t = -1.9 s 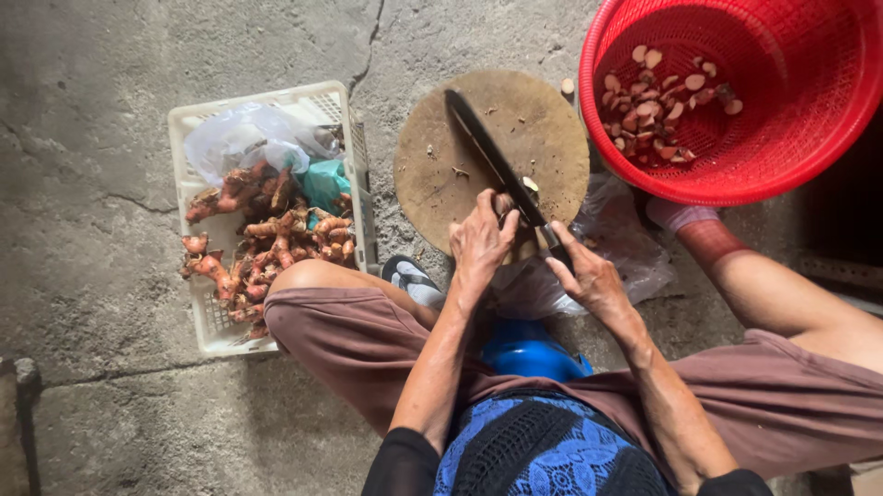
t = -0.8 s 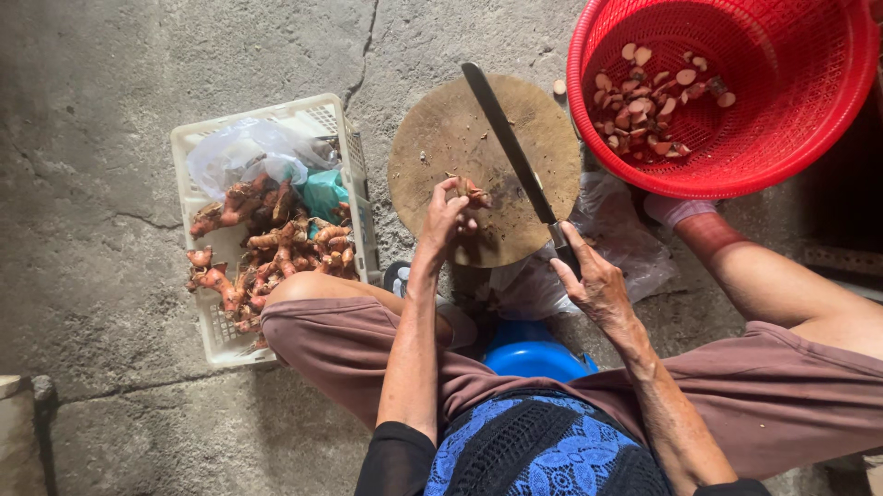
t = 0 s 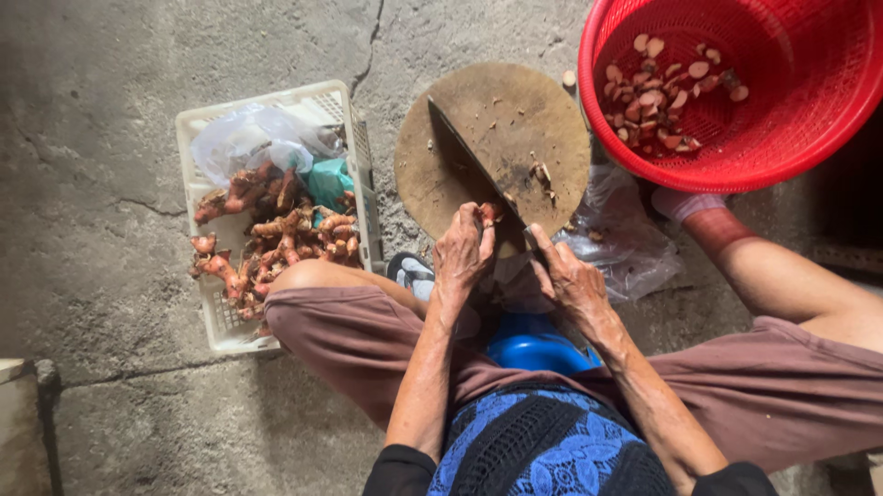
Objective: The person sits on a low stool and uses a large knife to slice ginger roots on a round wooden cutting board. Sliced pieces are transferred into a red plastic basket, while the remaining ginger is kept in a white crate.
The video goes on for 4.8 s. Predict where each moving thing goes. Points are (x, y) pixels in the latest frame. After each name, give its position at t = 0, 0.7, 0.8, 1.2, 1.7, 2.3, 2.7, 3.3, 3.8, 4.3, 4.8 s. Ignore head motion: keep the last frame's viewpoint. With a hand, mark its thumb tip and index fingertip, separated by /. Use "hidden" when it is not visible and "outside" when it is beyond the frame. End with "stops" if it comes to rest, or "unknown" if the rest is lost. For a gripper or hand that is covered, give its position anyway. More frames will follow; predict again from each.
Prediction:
large black-bladed knife: (490, 179) (555, 161) (596, 161) (614, 169) (517, 188) (505, 175) (518, 164) (515, 149) (514, 140) (509, 134) (499, 152)
small reddish ginger root: (488, 214) (460, 186) (460, 186) (460, 186) (471, 184) (495, 196) (503, 195) stops
ginger peel scraps: (541, 176) (541, 176) (546, 201) hidden hidden hidden hidden hidden hidden hidden hidden
left hand: (488, 222)/(474, 207) (511, 188)/(499, 159) (545, 202)/(532, 164) (604, 250)/(609, 218) (461, 192)/(458, 178) (496, 200)/(491, 188) (499, 203)/(492, 194) (507, 206)/(497, 204) (501, 201)/(491, 199) stops
right hand: (534, 267)/(537, 225) (577, 267)/(596, 221) (605, 266)/(633, 220) (618, 273)/(649, 231) (552, 275)/(562, 234) (546, 254)/(553, 211) (552, 248)/(563, 203) (552, 247)/(563, 206) (550, 246)/(561, 205) (548, 250)/(559, 208) (540, 258)/(546, 219)

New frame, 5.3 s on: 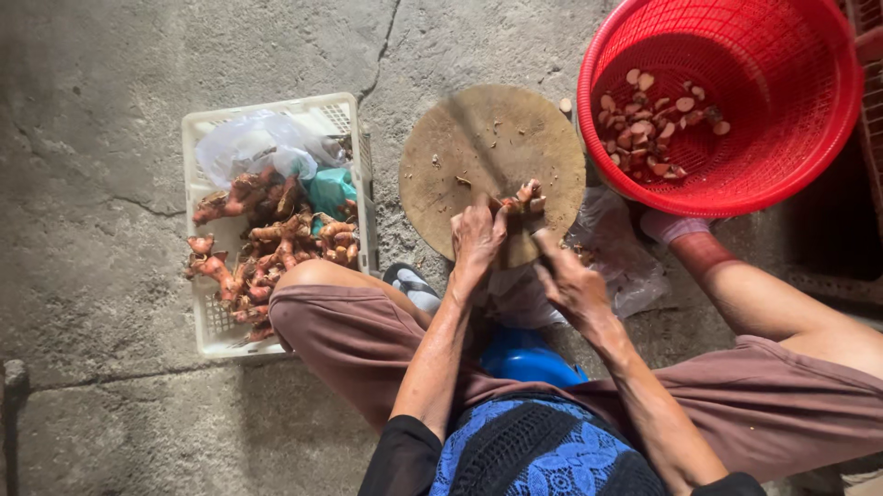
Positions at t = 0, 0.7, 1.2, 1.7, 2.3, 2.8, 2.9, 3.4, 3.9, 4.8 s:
large black-bladed knife: (499, 179) (553, 228) (641, 187) (687, 222) (722, 184) (689, 187) (672, 187) (519, 195) (525, 194) (529, 179)
small reddish ginger root: (510, 204) (530, 183) hidden hidden hidden hidden hidden hidden hidden hidden
left hand: (505, 208)/(492, 207) (433, 201)/(432, 203) (533, 253)/(536, 248) (565, 253)/(565, 245) (628, 207)/(630, 201) (545, 316)/(550, 285) (546, 310)/(547, 288) (516, 303)/(525, 279) (377, 307)/(343, 300) (327, 247)/(311, 235)
right hand: (540, 268)/(548, 229) (614, 307)/(613, 269) (660, 279)/(678, 239) (741, 294)/(741, 247) (741, 280)/(773, 234) (719, 279)/(743, 232) (710, 283)/(729, 235) (546, 258)/(552, 221) (538, 245)/(549, 210) (541, 242)/(555, 209)

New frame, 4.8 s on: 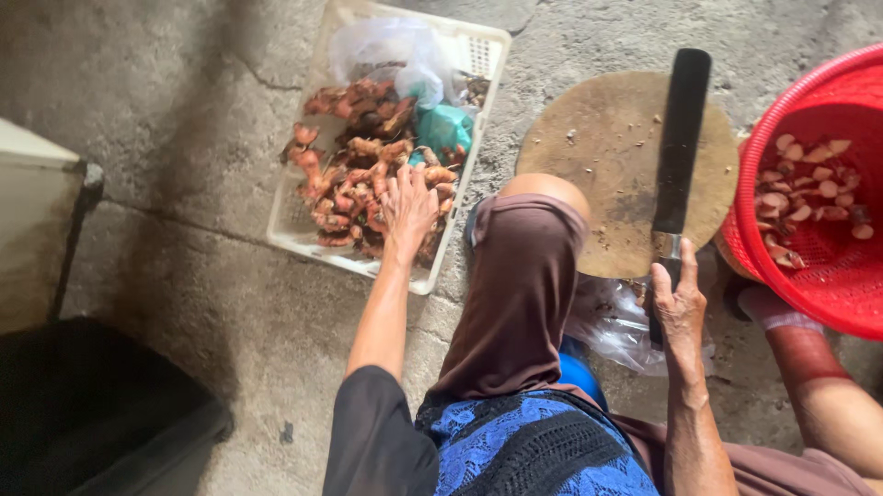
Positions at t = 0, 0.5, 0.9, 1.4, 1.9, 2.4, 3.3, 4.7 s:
large black-bladed knife: (672, 200) (667, 207) (666, 207) (672, 208) (668, 210) (657, 194) (679, 168) (659, 201)
knobby ginger root with dark end: (436, 176) (439, 165) (430, 166) (458, 164) (644, 196) (621, 209) (638, 213) (625, 228)
left hand: (432, 186)/(421, 169) (457, 181)/(445, 164) (439, 183)/(431, 168) (457, 153)/(451, 145) (624, 223)/(626, 177) (602, 224)/(597, 201) (635, 242)/(620, 230) (597, 239)/(595, 222)
right hand: (656, 269)/(684, 242) (649, 278)/(680, 252) (649, 279)/(682, 252) (654, 281)/(687, 254) (649, 287)/(683, 259) (642, 290)/(679, 257) (668, 290)/(712, 266) (647, 289)/(679, 258)

